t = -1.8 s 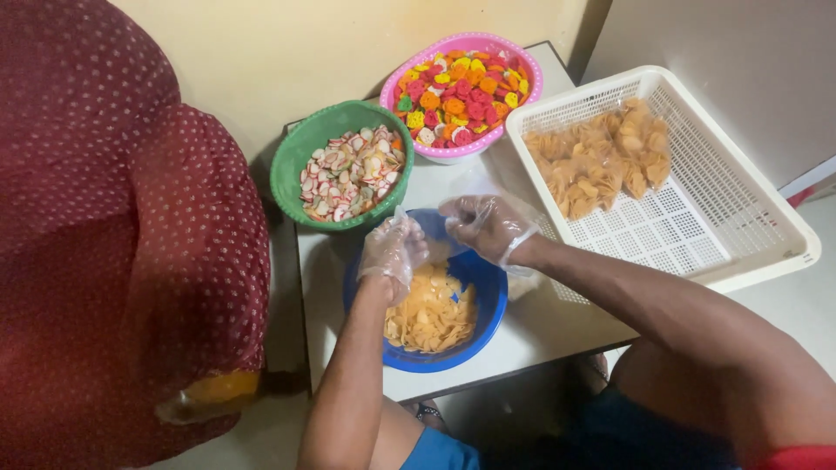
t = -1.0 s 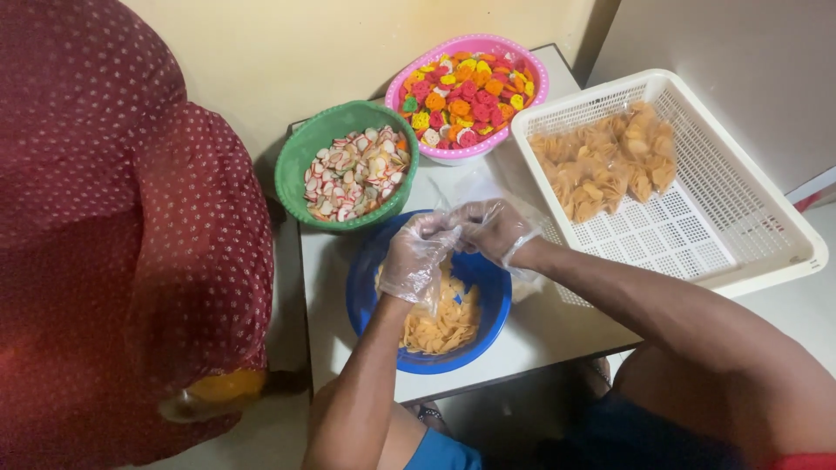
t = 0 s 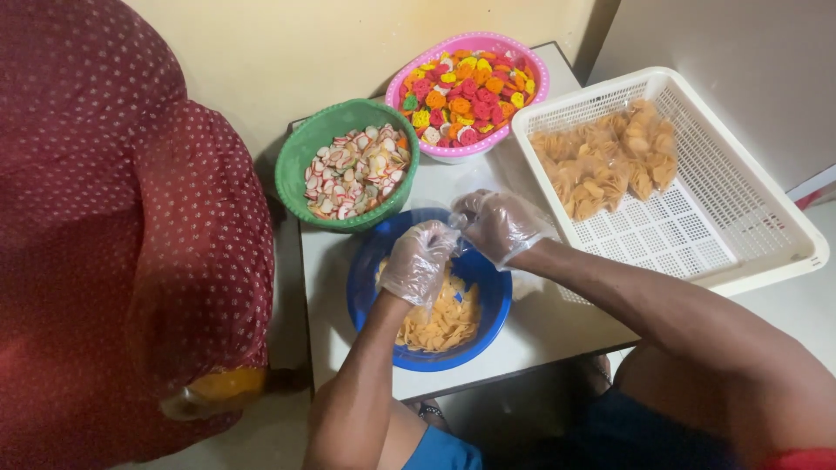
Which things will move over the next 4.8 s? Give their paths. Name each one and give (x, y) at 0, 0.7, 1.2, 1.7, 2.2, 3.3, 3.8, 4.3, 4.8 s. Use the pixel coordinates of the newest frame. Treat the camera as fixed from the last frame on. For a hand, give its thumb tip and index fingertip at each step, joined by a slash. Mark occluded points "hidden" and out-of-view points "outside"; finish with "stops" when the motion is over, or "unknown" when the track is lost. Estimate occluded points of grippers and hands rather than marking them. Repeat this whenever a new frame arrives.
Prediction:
small clear plastic bag: (451, 243) (430, 248) (401, 257) (397, 259) (393, 256) (404, 257) (412, 262) (429, 254) (432, 252)
left hand: (456, 238)/(453, 241) (427, 243)/(430, 249) (393, 253)/(399, 258) (386, 254)/(393, 258) (383, 248)/(389, 248) (390, 245)/(391, 258) (396, 247)/(399, 266) (415, 246)/(415, 243) (418, 255)/(421, 249)
right hand: (459, 222)/(457, 206) (448, 236)/(448, 220) (454, 295)/(459, 289) (402, 322)/(406, 281) (417, 314)/(416, 304) (445, 294)/(443, 294) (427, 256)/(420, 240) (432, 243)/(425, 226) (437, 232)/(436, 228)

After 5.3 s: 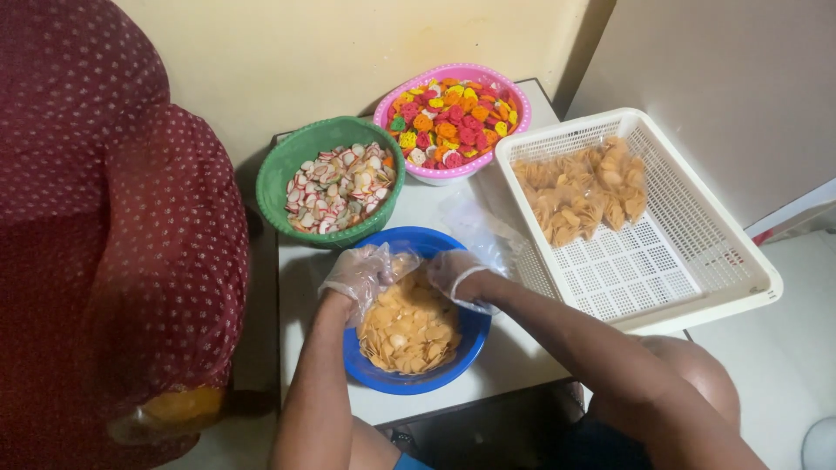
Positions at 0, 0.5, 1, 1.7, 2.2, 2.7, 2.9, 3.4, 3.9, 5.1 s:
left hand: (386, 269)/(387, 266) (382, 273)/(385, 270) (379, 271)/(383, 273) (381, 274)/(384, 274) (379, 271)/(384, 269) (374, 265)/(381, 268) (380, 260)/(376, 264) (401, 270)/(407, 265) (393, 276)/(395, 268) (390, 274)/(395, 275)
right hand: (429, 274)/(436, 271) (409, 322)/(413, 302) (416, 345)/(404, 324) (422, 345)/(417, 331) (424, 325)/(422, 325) (417, 280)/(415, 270) (417, 249)/(413, 239) (411, 259)/(404, 246) (412, 242)/(417, 227) (413, 335)/(418, 320)

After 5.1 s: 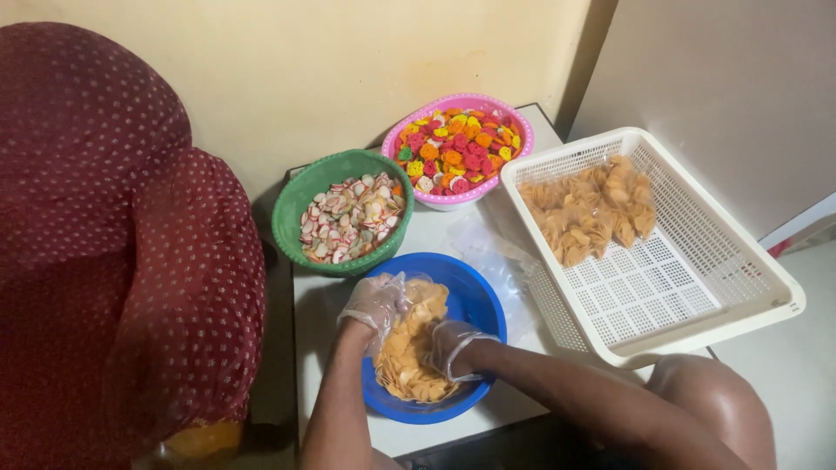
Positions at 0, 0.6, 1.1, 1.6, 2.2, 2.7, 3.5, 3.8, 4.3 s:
right hand: (424, 361)/(429, 346) (431, 389)/(434, 380) (436, 370)/(438, 367) (450, 350)/(451, 350) (425, 274)/(424, 267) (412, 291)/(404, 281) (424, 284)/(431, 266) (432, 272)/(425, 270) (431, 289)/(426, 286)

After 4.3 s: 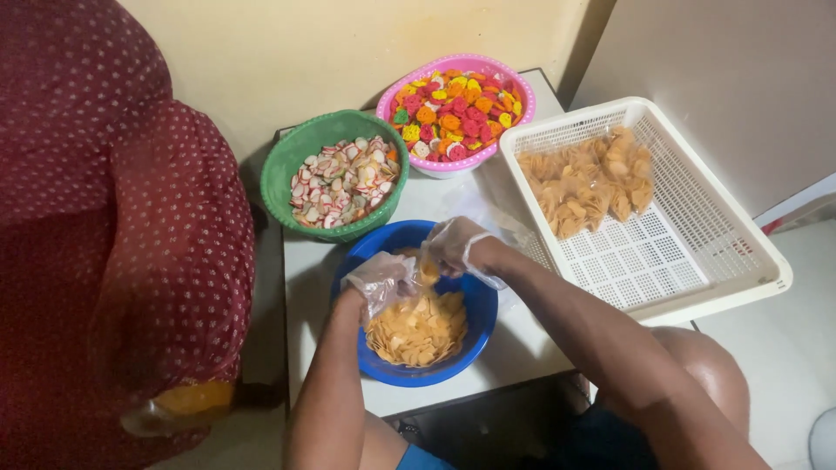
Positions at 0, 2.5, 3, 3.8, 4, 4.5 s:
small clear plastic bag: (423, 270) (403, 259) (403, 259) (397, 256) (394, 255) (385, 249)
left hand: (413, 268)/(415, 268) (392, 247)/(407, 242) (386, 231)/(402, 244) (378, 223)/(390, 243) (376, 235)/(388, 227) (363, 227)/(380, 235)
right hand: (431, 256)/(426, 252) (429, 257)/(425, 259) (418, 264)/(426, 262) (415, 272)/(413, 264) (407, 265)/(400, 243) (415, 203)/(416, 212)

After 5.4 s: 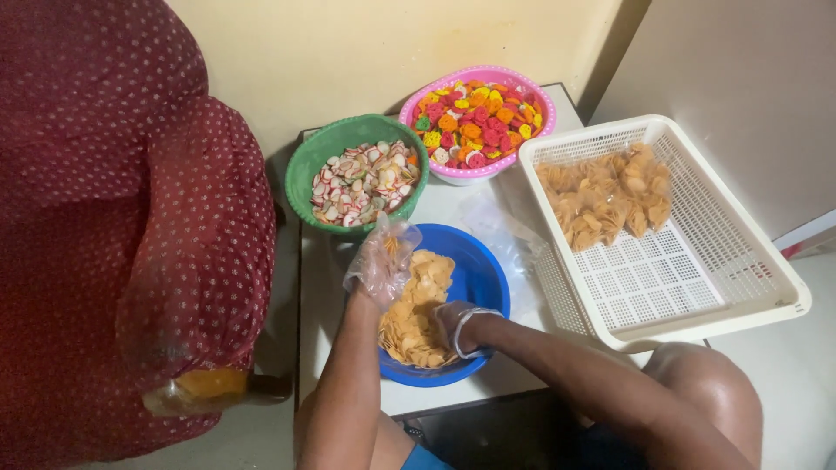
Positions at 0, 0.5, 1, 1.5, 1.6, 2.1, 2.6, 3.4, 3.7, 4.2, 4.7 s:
small clear plastic bag: (396, 244) (395, 244) (397, 249) (416, 258) (420, 260) (434, 264) (407, 245) stops
small handful of tan crackers: hidden hidden (437, 270) (445, 228) (443, 234) hidden hidden hidden hidden hidden hidden
left hand: (389, 220)/(398, 230) (384, 216)/(394, 224) (382, 221)/(403, 229) (410, 236)/(419, 250) (415, 236)/(424, 259) (433, 243)/(437, 252) (399, 225)/(401, 237) (395, 225)/(404, 233) (402, 249)/(396, 224) (392, 224)/(401, 234) (389, 218)/(403, 231)
right hand: (437, 344)/(437, 330) (441, 333)/(430, 319) (435, 285)/(430, 275) (455, 233)/(446, 223) (451, 238)/(441, 223) (445, 237)/(435, 226) (459, 269)/(460, 269) (442, 348)/(450, 348) (453, 345)/(458, 345) (442, 335)/(449, 335) (457, 322)/(448, 312)

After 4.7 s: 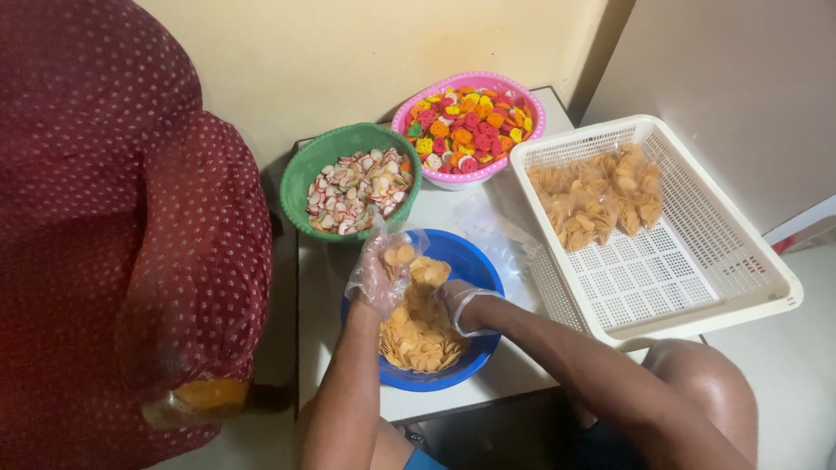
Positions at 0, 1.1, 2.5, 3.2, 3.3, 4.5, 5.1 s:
small clear plastic bag: (402, 252) (424, 269) stops
left hand: (383, 225)/(397, 237) (412, 249)/(423, 254) (407, 234)/(424, 250) (409, 229)/(417, 254) (407, 230)/(416, 254) (404, 237)/(421, 249) (413, 246)/(414, 252)
right hand: (454, 326)/(445, 316) (423, 248)/(418, 239) (449, 333)/(456, 330) (441, 338)/(449, 335) (439, 338)/(449, 334) (444, 236)/(442, 220) (433, 247)/(433, 216)

